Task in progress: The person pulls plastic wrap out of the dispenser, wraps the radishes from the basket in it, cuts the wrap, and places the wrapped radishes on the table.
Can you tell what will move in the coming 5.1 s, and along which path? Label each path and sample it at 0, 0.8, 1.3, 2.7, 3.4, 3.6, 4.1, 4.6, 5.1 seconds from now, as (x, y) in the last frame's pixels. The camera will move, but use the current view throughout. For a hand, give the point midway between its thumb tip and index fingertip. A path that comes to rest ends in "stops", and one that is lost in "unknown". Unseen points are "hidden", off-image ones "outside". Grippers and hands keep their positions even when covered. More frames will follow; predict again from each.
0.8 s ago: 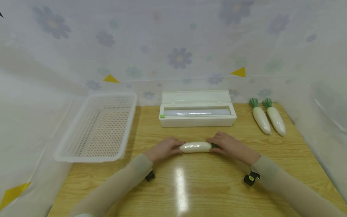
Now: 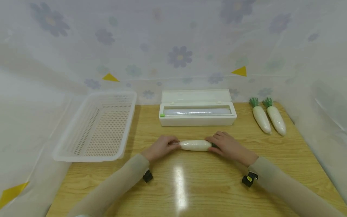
left hand: (183, 146) (177, 147) (183, 145) (190, 144) (188, 144) stops
right hand: (208, 145) (208, 144) (208, 144) (208, 143) (225, 144) (227, 144) (225, 142) (226, 142) (225, 140)

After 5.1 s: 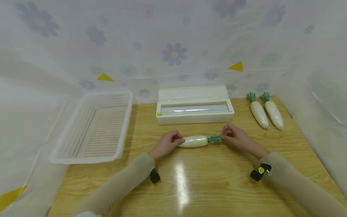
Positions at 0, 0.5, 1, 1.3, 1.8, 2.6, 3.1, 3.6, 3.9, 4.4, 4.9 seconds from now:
plastic-wrapped white radish: (199, 141) (199, 141) (199, 141) (199, 144) (200, 149) (199, 152) (198, 152) (198, 153) (199, 154) (201, 153) (204, 152)
left hand: (186, 141) (186, 141) (187, 141) (188, 146) (190, 151) (193, 157) (194, 153) (197, 153) (202, 155) (201, 152) (198, 150)
right hand: (223, 136) (222, 138) (222, 140) (222, 140) (210, 145) (207, 153) (208, 147) (208, 150) (207, 149) (207, 143) (205, 149)

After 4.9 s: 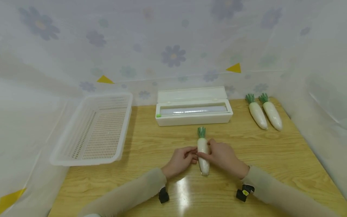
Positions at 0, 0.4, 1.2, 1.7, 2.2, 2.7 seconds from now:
plastic-wrapped white radish: (203, 153) (203, 152) (232, 146) (257, 139) (257, 121) (248, 115)
left hand: (197, 151) (187, 148) (163, 142) (158, 141) (155, 140) (154, 140)
right hand: (205, 150) (206, 153) (235, 146) (261, 138) (261, 120) (252, 114)

